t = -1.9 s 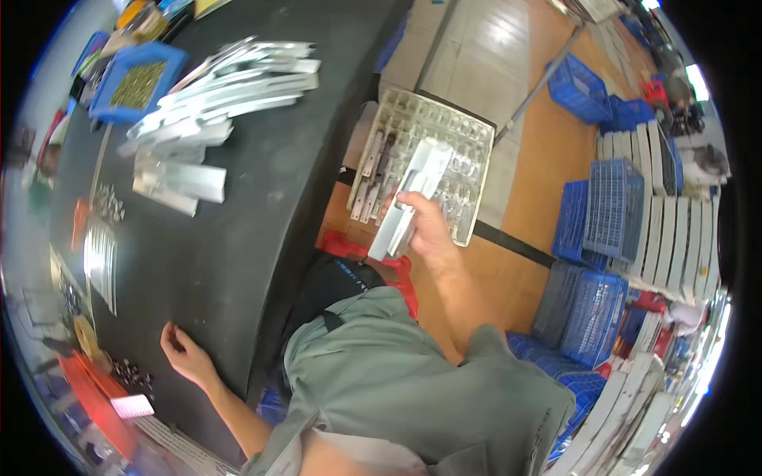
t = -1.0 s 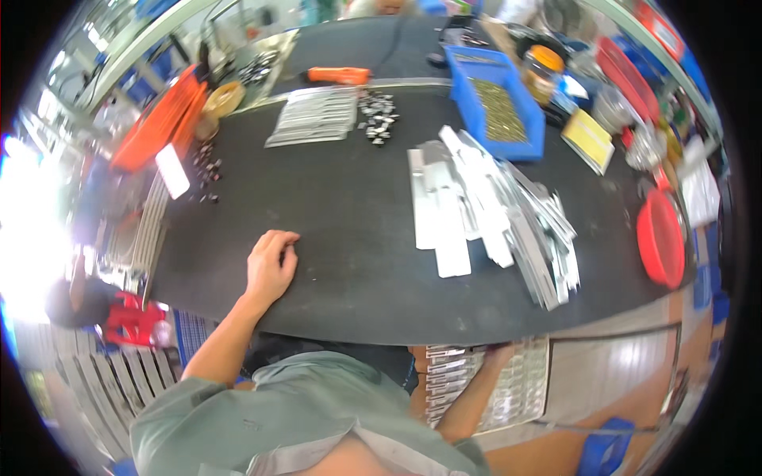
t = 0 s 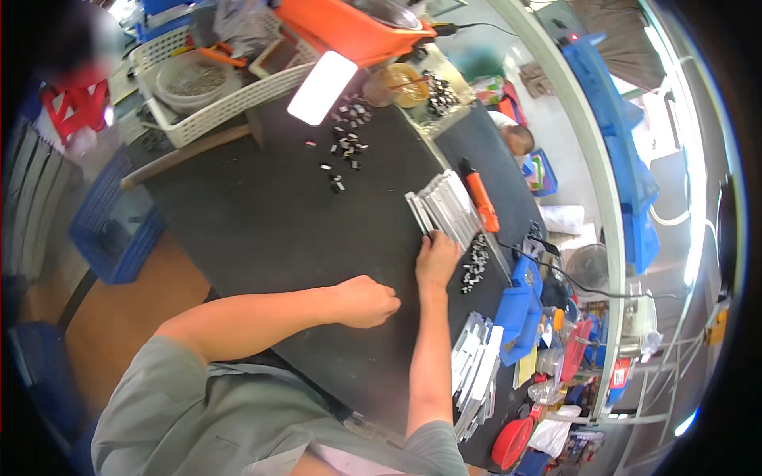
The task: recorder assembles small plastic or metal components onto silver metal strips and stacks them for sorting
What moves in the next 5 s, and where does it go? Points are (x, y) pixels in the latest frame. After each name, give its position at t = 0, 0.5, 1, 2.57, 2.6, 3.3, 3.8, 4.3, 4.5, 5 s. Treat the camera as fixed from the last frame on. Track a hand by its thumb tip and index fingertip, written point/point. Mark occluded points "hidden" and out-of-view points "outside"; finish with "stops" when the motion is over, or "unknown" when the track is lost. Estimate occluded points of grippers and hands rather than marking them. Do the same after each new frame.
slotted silver metal strip: (421, 219) (407, 266) (386, 236) (392, 301) (389, 299) (380, 235) (350, 177) (229, 188) stops
small black and silver clip: hidden hidden hidden (348, 252) (336, 238) (329, 220) (322, 206) stops
left hand: (386, 315)/(384, 310) (411, 262)/(407, 260) (387, 242)/(390, 226) (346, 268)/(349, 251) (335, 250)/(335, 232) (386, 214)/(375, 197) (348, 212)/(341, 193) (287, 235)/(295, 211) (310, 268)/(325, 267) (313, 272)/(326, 275)
right hand: (425, 240)/(435, 229) (398, 287)/(411, 276) (424, 299)/(426, 291) (406, 293)/(385, 287) (404, 293)/(385, 286) (327, 319)/(312, 321) (328, 314)/(318, 307) (380, 298)/(382, 290) (447, 344)/(452, 349) (452, 343)/(455, 348)

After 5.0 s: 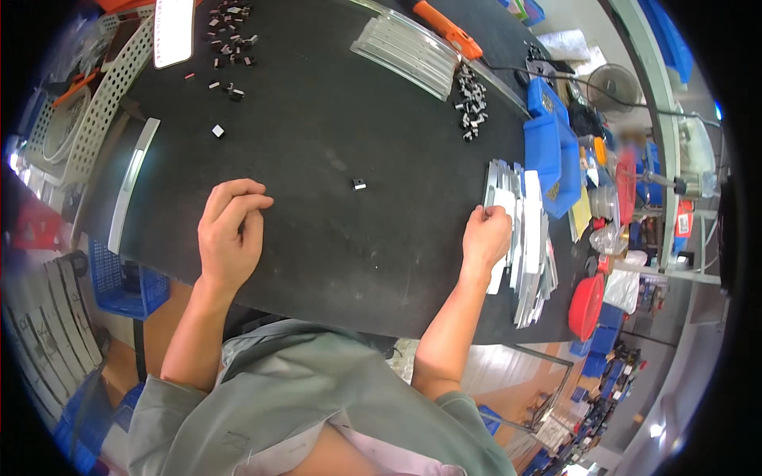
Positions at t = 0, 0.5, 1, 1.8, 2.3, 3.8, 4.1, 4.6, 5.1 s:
slotted silver metal strip: hidden hidden (300, 141) (261, 128) (346, 188) (244, 72) (244, 91) (263, 112) (247, 117)
left hand: (249, 205)/(261, 201) (266, 205)/(273, 201) (292, 173)/(280, 147) (250, 134)/(258, 110) (318, 219)/(339, 189) (253, 72)/(249, 39) (266, 98)/(266, 84) (279, 127)/(279, 127) (270, 136)/(268, 124)
right hand: (480, 208)/(486, 214) (406, 85)/(413, 70) (351, 161)/(350, 143) (352, 188)/(348, 173) (361, 167)/(326, 168) (257, 270)/(245, 264) (256, 268)/(245, 263) (262, 254)/(249, 253) (313, 206)/(307, 212)

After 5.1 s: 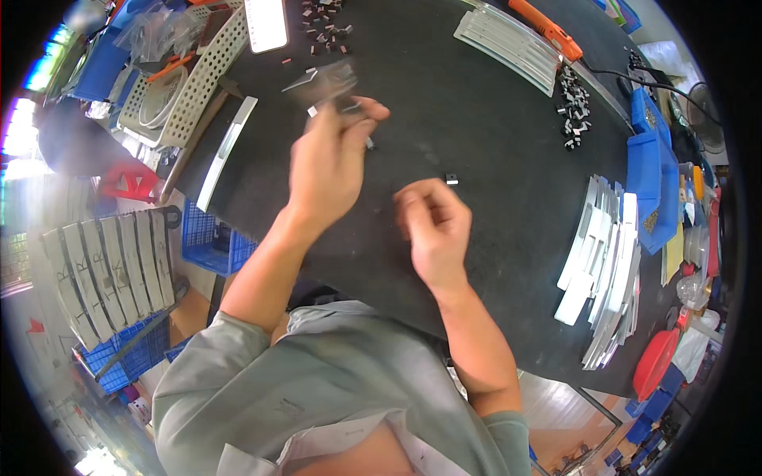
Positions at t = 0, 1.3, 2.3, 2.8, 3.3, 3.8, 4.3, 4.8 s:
slotted silver metal strip: (337, 101) (218, 155) stops
slotted silver metal strip: hidden hidden (417, 113) (294, 128) (380, 116) (420, 121) (459, 198) (467, 196)
small black and silver clip: (451, 180) (525, 159) hidden hidden hidden hidden hidden hidden
left hand: (362, 121)/(362, 110) (307, 167)/(308, 152) (317, 172)/(318, 154) (294, 148)/(296, 97) (352, 113)/(386, 92) (419, 132)/(433, 127) (423, 231)/(458, 196) (355, 168)/(351, 147)
right hand: (403, 195)/(396, 200) (518, 162)/(523, 157) (438, 144)/(440, 126) (476, 181)/(478, 170) (465, 179)/(467, 167) (452, 177)/(437, 174) (476, 172)/(447, 169) (496, 172)/(464, 166)

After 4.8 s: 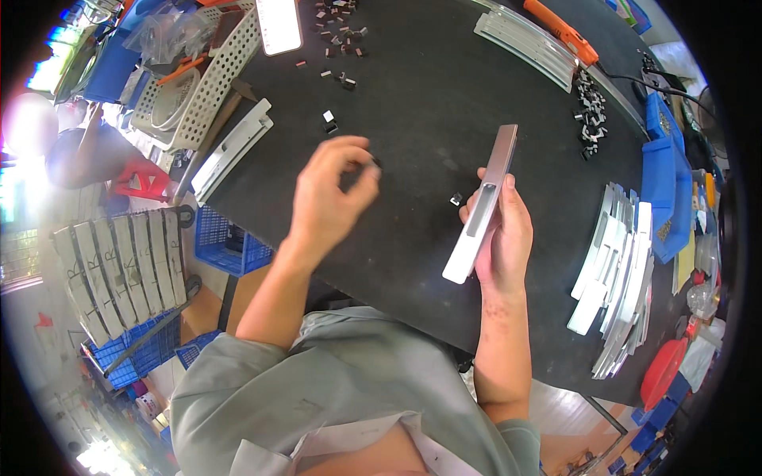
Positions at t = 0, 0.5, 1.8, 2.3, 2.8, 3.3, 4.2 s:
slotted silver metal strip: (483, 205) (286, 194) (234, 166) stops
slotted silver metal strip: hidden hidden hidden (491, 69) (456, 114) (380, 166) (325, 146)
slotted silver metal strip: hidden hidden hidden (497, 62) (462, 102) (468, 101) (468, 101)
slotted silver metal strip: hidden hidden hidden (496, 53) (498, 70) stops
small black and silver clip: (375, 163) (336, 135) stops
small black and silver clip: (457, 200) (450, 200) (540, 190) stops
left hand: (371, 174)/(366, 152) (317, 213)/(286, 160) (344, 186)/(349, 179) (350, 188)/(356, 184) (324, 182)/(338, 176) (326, 174)/(337, 136) (343, 158)/(346, 126)
right hand: (513, 179)/(480, 173) (428, 211)/(435, 193) (514, 61)/(533, 41) (503, 80)/(514, 57) (449, 103)/(449, 91) (366, 176)/(377, 172) (464, 195)/(464, 184)

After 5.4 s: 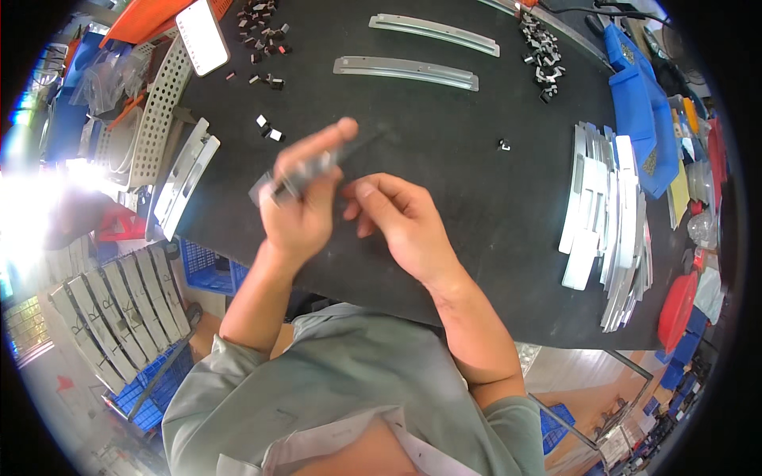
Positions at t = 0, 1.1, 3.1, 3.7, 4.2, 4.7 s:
slotted silver metal strip: (312, 169) (394, 188) (283, 101) (219, 135) (215, 121) (214, 188)
small black and silver clip: hidden hidden hidden hidden (347, 166) (371, 176)
left hand: (327, 165)/(330, 134) (380, 220)/(383, 197) (317, 120)/(326, 116) (246, 130)/(214, 94) (257, 131)/(258, 96) (226, 208)/(204, 182)
right hand: (361, 188)/(349, 201) (421, 167)/(393, 164) (313, 253)/(307, 254) (333, 231)/(338, 236) (387, 173)/(389, 174) (366, 182)/(371, 169)

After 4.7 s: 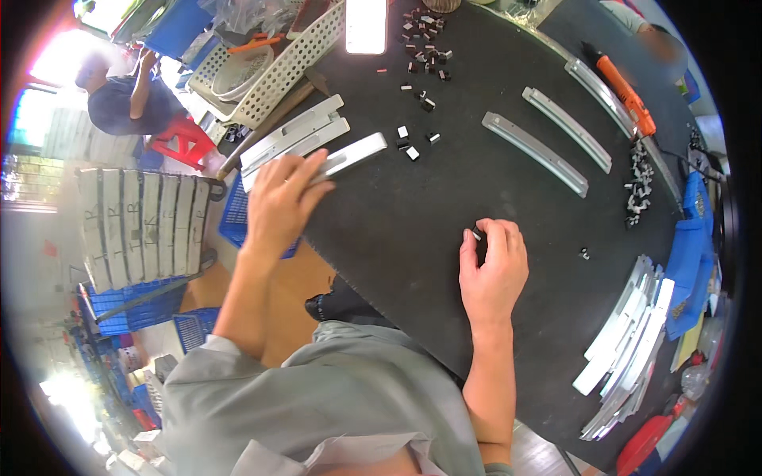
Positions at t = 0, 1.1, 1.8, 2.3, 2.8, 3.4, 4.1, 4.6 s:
slotted silver metal strip: (538, 151) (538, 151) (538, 151) (538, 151) (538, 151) (538, 151) (542, 162) (540, 167)
stack of slotted silver strips: hidden (360, 167) (611, 270) (479, 405) hidden hidden hidden hidden
small black and silver clip: (585, 253) (585, 253) (585, 253) (585, 253) (585, 253) (585, 253) (589, 255) (593, 286)
small black and silver clip: (477, 233) (579, 249) (579, 249) (579, 249) (579, 249) (579, 249) (581, 248) (601, 269)
left hand: (328, 190)/(321, 155) (368, 214)/(356, 167) (499, 269)/(511, 177) (532, 337)/(544, 334) (511, 379)/(522, 384) (515, 168)/(527, 144) (513, 158)/(511, 142) (509, 167)/(511, 150)
right hand: (469, 235)/(480, 227) (431, 285)/(460, 224) (574, 285)/(569, 279) (499, 406)/(498, 398) (576, 433)/(579, 421) (478, 413)/(481, 402) (578, 252)/(586, 241) (615, 280)/(599, 254)

